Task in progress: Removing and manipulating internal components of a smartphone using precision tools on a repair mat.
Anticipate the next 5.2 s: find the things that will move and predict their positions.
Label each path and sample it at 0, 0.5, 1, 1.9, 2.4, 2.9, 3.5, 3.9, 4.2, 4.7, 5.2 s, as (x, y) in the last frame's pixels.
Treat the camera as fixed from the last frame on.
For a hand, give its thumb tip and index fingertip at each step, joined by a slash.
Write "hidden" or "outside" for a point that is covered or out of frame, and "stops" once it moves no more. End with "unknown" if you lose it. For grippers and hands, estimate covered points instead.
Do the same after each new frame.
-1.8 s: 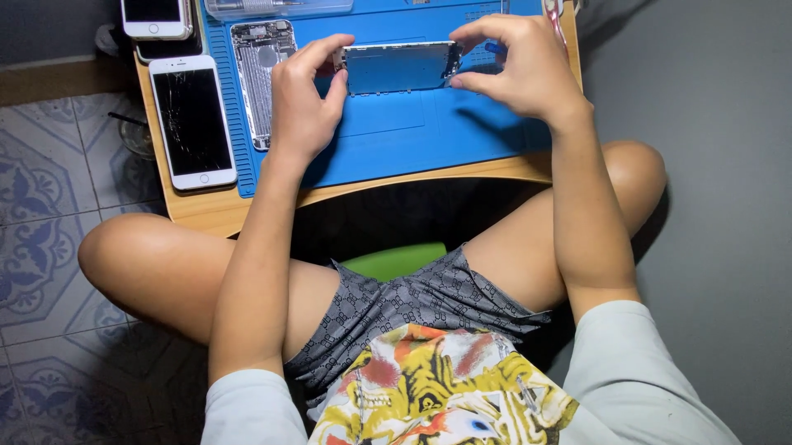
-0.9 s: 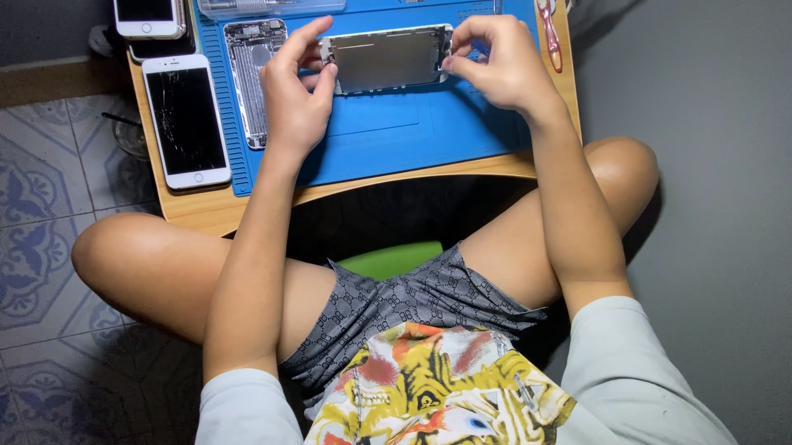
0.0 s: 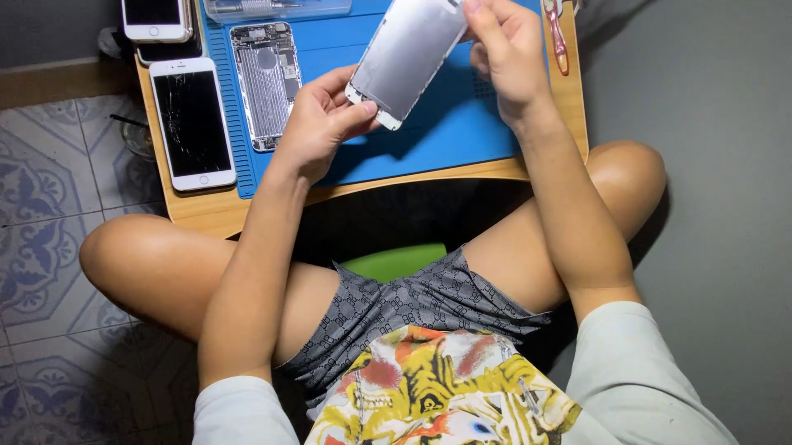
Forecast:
phone screen assembly with metal backplate: (406, 52) (376, 45) (391, 78) (392, 83) (391, 82) (395, 89) (383, 109) (376, 101) (391, 102) (392, 97) (390, 91)
blue-handled precision screwdriver: hidden hidden hidden (466, 60) (465, 26) outside outside outside outside stops
curved metal tweezers: (490, 22) (490, 22) (490, 22) (490, 22) (490, 22) (490, 22) (490, 22) (490, 22) (490, 22) (497, 44) outside
left hand: (374, 112)/(370, 68) (382, 111)/(355, 61) (377, 88)/(351, 31) (369, 81)/(372, 76) (365, 83)/(369, 82) (369, 91)/(370, 78) (386, 110)/(379, 108) (384, 104)/(378, 100) (383, 100)/(381, 97) (380, 95)/(379, 88) (376, 91)/(375, 84)
right hand: (471, 13)/(452, 19) (414, 72)/(410, 52) (430, 56)/(424, 55) (432, 65)/(432, 59) (479, 15)/(482, 31) outside outside outside outside (501, 43)/(497, 33) outside

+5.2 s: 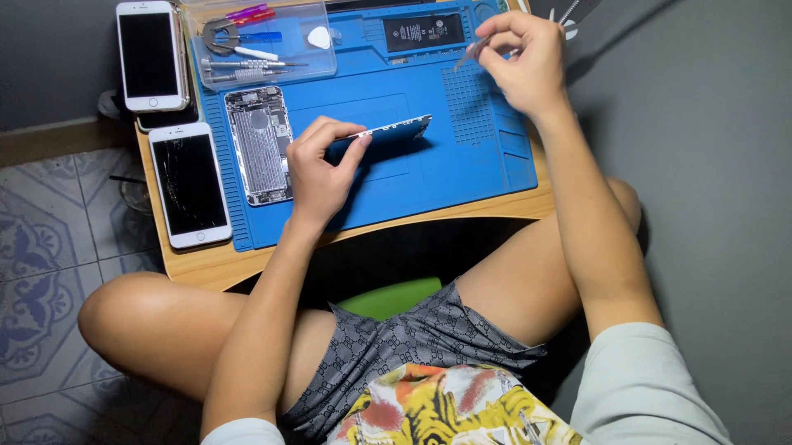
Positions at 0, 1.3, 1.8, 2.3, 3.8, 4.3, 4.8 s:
curved metal tweezers: (479, 47) (482, 37) (483, 38) (450, 141) (435, 152) (426, 158) (425, 159)
right hand: (487, 48)/(478, 32) (459, 32)/(460, 36) (461, 35)/(463, 38) (431, 143)/(431, 146) (417, 153)/(417, 151) (411, 159)/(410, 158) (410, 159)/(410, 158)

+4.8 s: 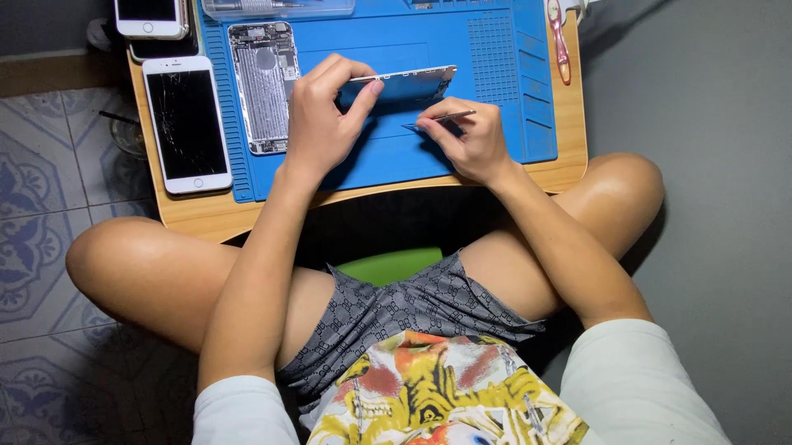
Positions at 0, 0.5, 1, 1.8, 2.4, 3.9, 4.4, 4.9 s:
curved metal tweezers: (443, 119) (442, 116) (442, 117) (452, 107) (438, 73) (433, 88) (527, 25) (515, 31)
right hand: (421, 124)/(421, 122) (421, 123)/(421, 121) (419, 124)/(419, 122) (425, 111)/(427, 109) (408, 78)/(410, 78) (398, 91)/(408, 89) (500, 20)/(502, 4) (513, 33)/(514, 21)

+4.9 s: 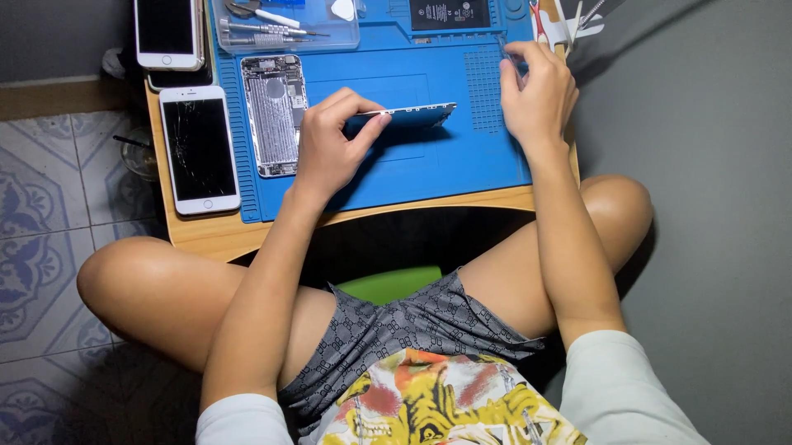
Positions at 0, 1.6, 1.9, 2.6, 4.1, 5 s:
blue-handled precision screwdriver: (280, 4) hidden (482, 48) (462, 56) (404, 56) (401, 63)
curved metal tweezers: (511, 61) hidden hidden hidden (497, 84) (497, 84)
right hand: (509, 62)/(510, 51) outside/(425, 20) (474, 41)/(479, 26) (456, 66)/(471, 28) (400, 59)/(420, 34) (390, 81)/(416, 30)

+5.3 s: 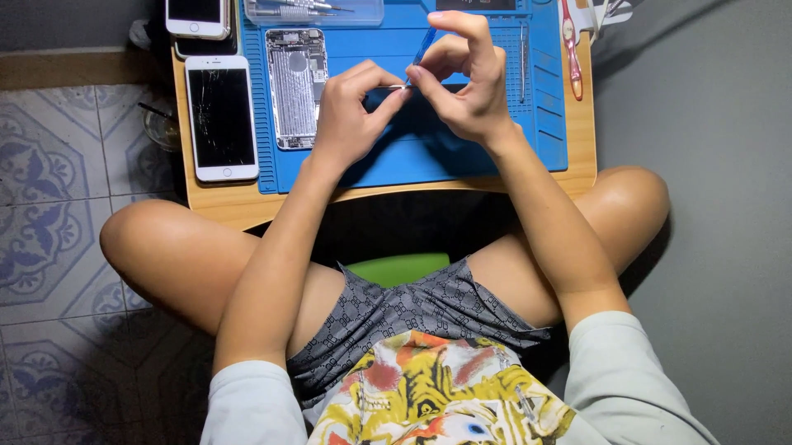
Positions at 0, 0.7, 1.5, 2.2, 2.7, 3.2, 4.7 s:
blue-handled precision screwdriver: (423, 47) (425, 47) (419, 50) (415, 51) (419, 53) (409, 54) (405, 53)
right hand: (410, 71)/(433, 18) (412, 72)/(434, 18) (409, 73)/(425, 24) (401, 60)/(412, 36) (405, 50)/(417, 41) (400, 52)/(402, 31) (395, 52)/(398, 34)

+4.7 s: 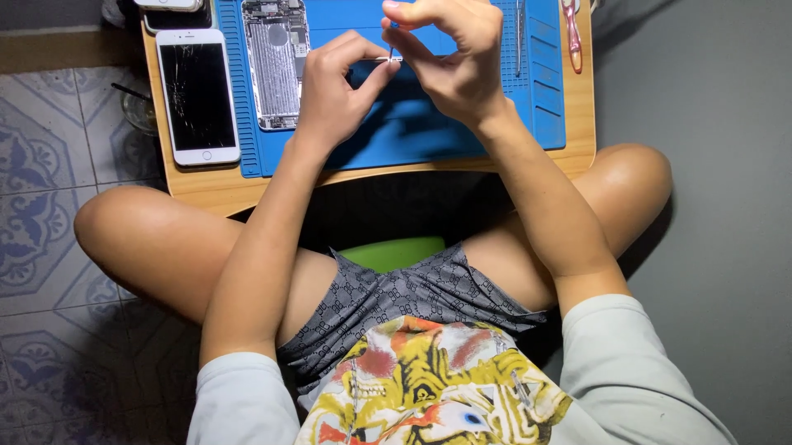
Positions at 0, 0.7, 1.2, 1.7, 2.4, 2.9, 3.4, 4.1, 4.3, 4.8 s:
phone screen assembly with metal backplate: (400, 63) (399, 59) (400, 60) (402, 63) (413, 72) (409, 72) (406, 75) (415, 76) stops
blue-handled precision screwdriver: (392, 32) (383, 32) (402, 21) (404, 23) hidden hidden hidden (477, 63) (475, 61) (484, 57)
left hand: (394, 64)/(387, 62) (392, 62)/(385, 60) (393, 65)/(390, 62) (391, 67)/(390, 65) (391, 65)/(390, 68) (392, 67)/(389, 68) (393, 67)/(390, 71) (407, 66)/(412, 65) (406, 66)/(408, 69) (399, 70)/(400, 74)
right hand: (382, 32)/(384, 12) (375, 37)/(378, 17) (389, 34)/(400, 5) (388, 36)/(400, 1) outside (462, 65)/(467, 28) (458, 66)/(461, 56) (452, 64)/(458, 60) stops

